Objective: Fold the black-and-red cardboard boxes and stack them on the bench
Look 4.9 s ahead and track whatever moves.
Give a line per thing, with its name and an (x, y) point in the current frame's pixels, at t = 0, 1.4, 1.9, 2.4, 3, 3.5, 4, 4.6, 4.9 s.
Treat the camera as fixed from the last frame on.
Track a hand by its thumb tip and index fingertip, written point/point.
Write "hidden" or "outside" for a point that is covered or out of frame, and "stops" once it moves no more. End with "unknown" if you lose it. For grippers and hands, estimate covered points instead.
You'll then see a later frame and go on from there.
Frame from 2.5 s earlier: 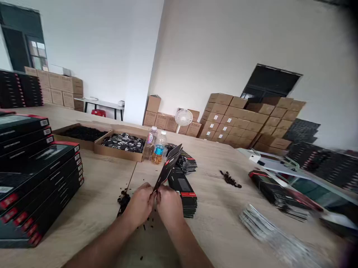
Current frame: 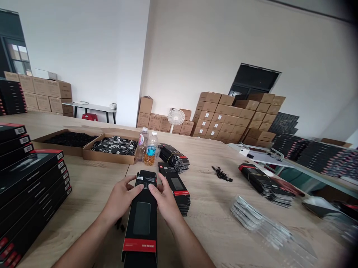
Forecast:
black-and-red cardboard box: (142, 217) (143, 235) (144, 227) (176, 247) (172, 264) (174, 233) (175, 208) (171, 200) (171, 199)
stack of clear plastic cable trays: (264, 226) (264, 226) (264, 226) (264, 226) (262, 238) (256, 232) (247, 233) (236, 234) (231, 245)
left hand: (144, 184)/(141, 177) (149, 197)/(152, 183) (147, 190)/(150, 183) (162, 208)/(158, 209) (150, 259)/(177, 240) unknown
right hand: (151, 183)/(156, 172) (156, 188)/(160, 192) (160, 182)/(153, 183) (225, 210)/(217, 200) (289, 252)/(272, 248) (279, 238)/(258, 211) unknown

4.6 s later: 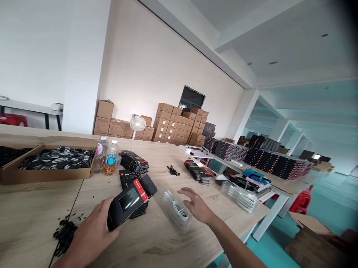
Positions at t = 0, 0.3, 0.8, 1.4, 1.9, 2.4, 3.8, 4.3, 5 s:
black-and-red cardboard box: (131, 200) (132, 199) (132, 205) (130, 207) (134, 210) (136, 202) (132, 238) (134, 236) (130, 224)
clear plastic tray with white cable: hidden hidden (174, 213) (179, 196) (162, 200) (133, 202) (134, 236) (136, 235) (132, 221)
stack of clear plastic cable trays: (177, 210) (172, 218) (172, 220) (186, 224) stops
left hand: (114, 222)/(116, 200) (114, 221)/(116, 199) (109, 224)/(118, 199) (103, 226)/(115, 198) (106, 230)/(121, 201) (120, 223)/(123, 198) (127, 213)/(138, 210) (127, 216)/(136, 212) (120, 244)/(123, 211)
right hand: (182, 201)/(178, 194) (177, 207)/(178, 211) (189, 212)/(169, 198) (185, 208)/(185, 190) (173, 208)/(165, 186) (152, 201)/(151, 186) (143, 216)/(142, 212) (151, 217)/(143, 215) (147, 203)/(144, 202)

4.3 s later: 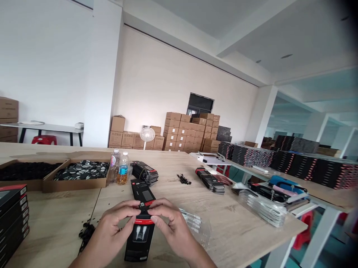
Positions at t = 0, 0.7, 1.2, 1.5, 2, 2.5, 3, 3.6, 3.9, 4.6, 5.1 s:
black-and-red cardboard box: (140, 234) (138, 226) (26, 176) outside outside stops
black-and-red cardboard box: (143, 192) (143, 192) (143, 192) (143, 192) (143, 192) (100, 186) (88, 175) (101, 178) (110, 178) (115, 178) (125, 176)
clear plastic tray with white cable: (141, 232) (139, 222) hidden hidden hidden hidden hidden hidden hidden hidden hidden
left hand: (134, 216)/(142, 214) (130, 247)/(132, 214) (16, 202)/(30, 175) outside/(2, 192) (113, 207)/(115, 207) (118, 193)/(125, 196) (103, 193)/(103, 192) (109, 203)/(109, 198) (109, 200)/(110, 197) (111, 195)/(116, 196) (118, 199)/(126, 198)
right hand: (153, 217)/(147, 215) (150, 205)/(149, 206) unknown

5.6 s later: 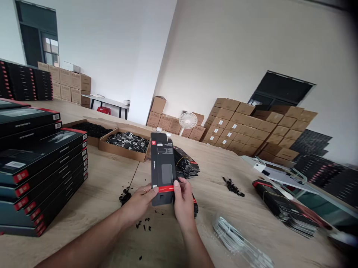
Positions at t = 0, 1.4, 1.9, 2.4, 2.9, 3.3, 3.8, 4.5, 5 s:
black-and-red cardboard box: (163, 168) (164, 218) (151, 214) (153, 226) (149, 231) (152, 238) (152, 239) (163, 236) (172, 261)
clear plastic tray with white cable: (241, 240) (241, 240) (241, 240) (241, 240) (241, 240) (241, 240) (241, 240) (241, 240) (245, 250)
left hand: (160, 187)/(167, 190) (167, 199)/(168, 214) (156, 183)/(155, 182) (158, 185)/(158, 183) (159, 191)/(161, 193) (164, 199)/(165, 202) (162, 202)/(163, 195) (162, 195)/(161, 195) (150, 241)/(184, 230)
right hand: (172, 183)/(172, 184) (175, 186)/(171, 185) (162, 189)/(159, 181) (167, 186)/(163, 187) (168, 190)/(168, 188) (169, 191)/(169, 197) (167, 197)/(170, 205) (178, 204)/(173, 190) outside/(256, 238)

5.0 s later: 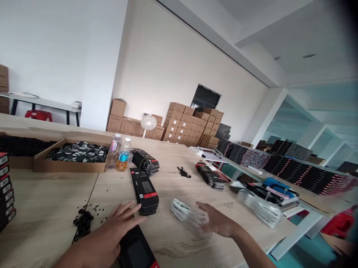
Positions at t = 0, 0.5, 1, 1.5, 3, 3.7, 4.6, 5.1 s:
black-and-red cardboard box: (136, 248) (144, 209) (146, 211) (146, 201) (143, 238) (132, 222) outside outside
black-and-red cardboard box: (144, 186) (144, 186) (144, 186) (144, 186) (144, 186) (144, 186) (146, 185) (123, 176)
clear plastic tray with white cable: (189, 212) (193, 201) (173, 211) (140, 207) (145, 240) hidden hidden hidden
left hand: (114, 243)/(145, 218) (119, 222)/(134, 198) (121, 221)/(135, 198) (140, 222)/(136, 197) (138, 212)/(148, 213) (126, 241)/(134, 207) outside (134, 194)/(138, 192)
right hand: (199, 226)/(194, 201) (202, 215)/(199, 194) (183, 225)/(176, 191) (152, 208)/(150, 198) (157, 213)/(154, 215) (148, 205)/(145, 201) (144, 199)/(145, 191) (129, 211)/(127, 196)

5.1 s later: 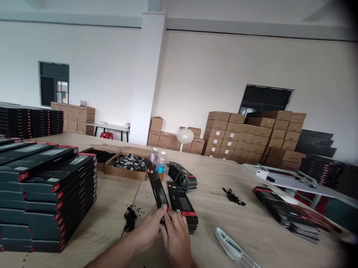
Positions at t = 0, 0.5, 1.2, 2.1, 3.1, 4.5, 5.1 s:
black-and-red cardboard box: (158, 186) (141, 173) (138, 172) (148, 178) (142, 221) (150, 224) (146, 233)
left hand: (166, 203)/(171, 204) (144, 198)/(145, 191) (145, 194)/(144, 193) unknown
right hand: (163, 221)/(161, 206) (153, 218)/(148, 217) (141, 219)/(137, 218) (154, 199)/(155, 198) (171, 188)/(169, 192) (159, 196)/(160, 188) (161, 197)/(161, 195)

